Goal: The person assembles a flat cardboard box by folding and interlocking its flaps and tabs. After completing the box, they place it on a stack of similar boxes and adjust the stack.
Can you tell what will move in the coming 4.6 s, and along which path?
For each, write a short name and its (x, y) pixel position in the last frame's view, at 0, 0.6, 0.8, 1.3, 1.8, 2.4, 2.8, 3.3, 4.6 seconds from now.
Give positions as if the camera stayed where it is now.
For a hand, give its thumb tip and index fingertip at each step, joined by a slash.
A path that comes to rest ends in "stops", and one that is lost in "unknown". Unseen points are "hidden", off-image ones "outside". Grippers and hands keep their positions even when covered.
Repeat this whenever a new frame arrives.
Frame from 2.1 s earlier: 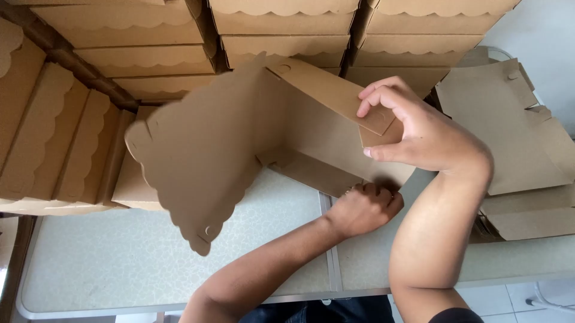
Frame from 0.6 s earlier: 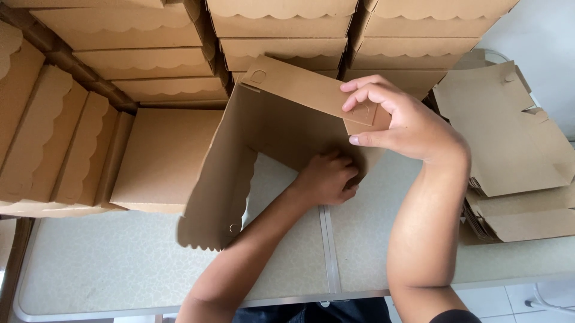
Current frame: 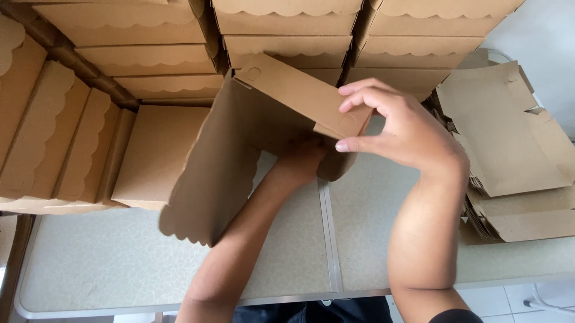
brown cardboard box with scalloped lid: (268, 135) (255, 131) stops
left hand: (314, 164)/(324, 155) (332, 150)/(343, 154) (333, 136)/(344, 147) (328, 133)/(344, 132) (331, 126)/(340, 134) (335, 124)/(346, 131) (336, 125)/(347, 129) (340, 124)/(348, 124) (335, 125)/(340, 118)
right hand: (340, 146)/(342, 116) (339, 141)/(349, 121) (340, 143)/(350, 119) (343, 144)/(348, 121) (350, 111)/(350, 115) (347, 110)/(350, 120) (348, 113)/(350, 123) (344, 114)/(339, 103) (340, 118)/(341, 123)

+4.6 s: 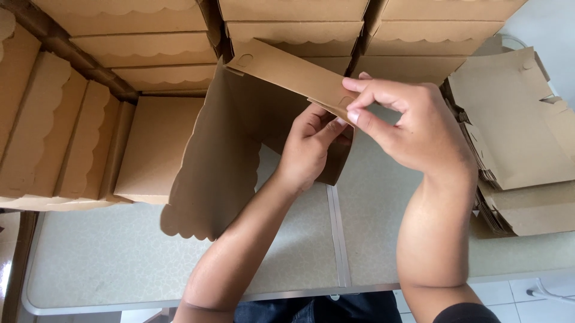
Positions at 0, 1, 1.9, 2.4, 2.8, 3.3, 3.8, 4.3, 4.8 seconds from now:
brown cardboard box with scalloped lid: (261, 126) (276, 129) (310, 162) (332, 140) (343, 130) (330, 126) (309, 155) (321, 143) (321, 117)
left hand: (345, 117)/(350, 110) (320, 99)/(287, 82) (347, 133)/(333, 98) (375, 160)/(358, 110) (283, 135)/(243, 147) (262, 131)/(253, 137) (241, 129)/(244, 124) (250, 108)/(266, 126) (275, 129)/(270, 136)
right hand: (352, 111)/(352, 115) (376, 107)/(356, 80) (270, 196)/(282, 202) (483, 48)/(494, 42) (465, 65)/(469, 57) (470, 63)/(478, 46) (306, 124)/(310, 139) (304, 119)/(285, 132) (296, 128)/(300, 135)

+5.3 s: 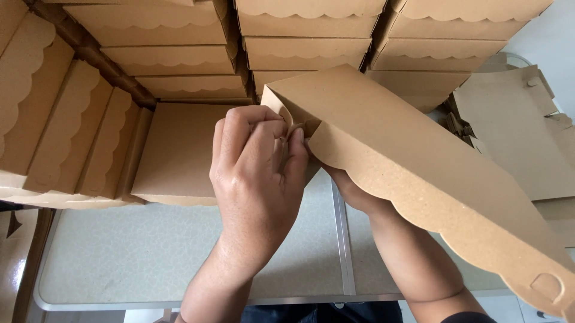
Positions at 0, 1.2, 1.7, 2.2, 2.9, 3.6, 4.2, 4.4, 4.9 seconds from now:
brown cardboard box with scalloped lid: (346, 130) (347, 122) (355, 127) (366, 127) (359, 126) (356, 127) (344, 123) (341, 123) (337, 123)
left hand: (291, 129)/(285, 140) (309, 127)/(300, 140) (325, 133)/(316, 147) (330, 147)/(331, 154) (337, 138)/(341, 129) (331, 133)/(337, 127) (326, 128)/(329, 122) (329, 124)/(334, 124) (347, 136)/(340, 96)
right hand: (317, 144)/(318, 119) (334, 129)/(334, 123) (331, 129)/(323, 140) (323, 135)/(323, 129) (342, 150)/(330, 125) (345, 130)/(329, 112) (344, 121)/(327, 106) (352, 119)/(332, 104) (354, 108)/(327, 96)

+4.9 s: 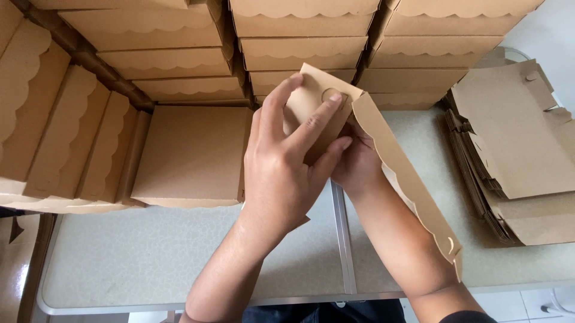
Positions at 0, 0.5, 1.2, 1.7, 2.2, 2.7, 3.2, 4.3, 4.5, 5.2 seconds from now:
brown cardboard box with scalloped lid: (332, 121) (329, 123) (347, 109) (337, 113) (333, 119) (335, 116) (342, 116) (342, 117) (342, 116) (346, 111)
left hand: (342, 134)/(334, 95) (332, 128)/(334, 93) (328, 143)/(290, 85) (309, 147)/(281, 138) (276, 144)/(269, 160) (288, 134)/(287, 134) (290, 126)/(301, 100) (297, 143)/(281, 154) (296, 145)/(288, 150) (302, 142)/(292, 151)
right hand: (350, 106)/(323, 94) (335, 104)/(319, 85) (339, 102)/(348, 133) (310, 141)/(298, 124) (289, 143)/(320, 75) (298, 131)/(327, 71) (309, 134)/(316, 72) (307, 139)/(325, 73) (306, 133)/(329, 69) (311, 128)/(327, 62)

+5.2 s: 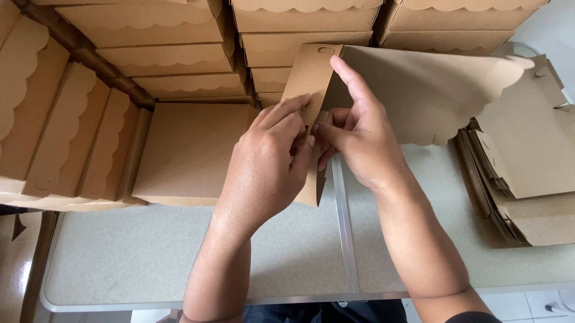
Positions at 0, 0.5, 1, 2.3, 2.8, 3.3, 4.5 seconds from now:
brown cardboard box with scalloped lid: (350, 108) (351, 105) (352, 106) (340, 114) (340, 114) (343, 114) (318, 119)
left hand: (304, 140)/(294, 149) (308, 143)/(316, 126) (308, 141)/(323, 116) (290, 131)/(305, 126) (294, 127)/(309, 110) (311, 133)/(321, 100) (240, 113)/(246, 122)
right hand: (314, 125)/(330, 57) (321, 123)/(330, 57) (319, 123)/(331, 58) (312, 132)/(309, 55) (319, 118)/(323, 51) (330, 107)/(328, 52) (371, 79)/(408, 26)

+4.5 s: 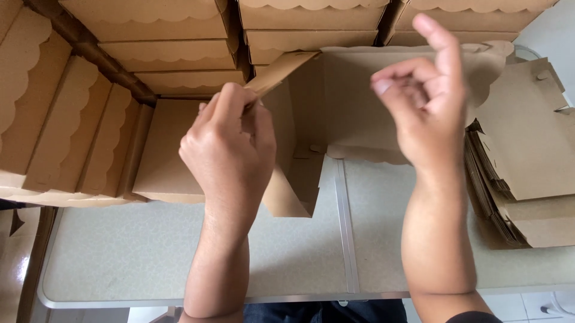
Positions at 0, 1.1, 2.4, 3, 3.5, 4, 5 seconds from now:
brown cardboard box with scalloped lid: (323, 117) (328, 137) (308, 153) (305, 142) (301, 140) (304, 144) (304, 145)
left hand: (245, 108)/(252, 118) (277, 152)/(275, 137) (346, 129)/(324, 130) (319, 119)/(298, 126) (299, 110)/(299, 118) (304, 104)/(308, 115) (328, 113)/(331, 117)
right hand: (377, 77)/(416, 24) (446, 50)/(436, 41) (338, 124)/(337, 120) (319, 120)/(321, 126) (330, 111)/(330, 102) (342, 109)/(353, 97) (349, 107)/(355, 101)

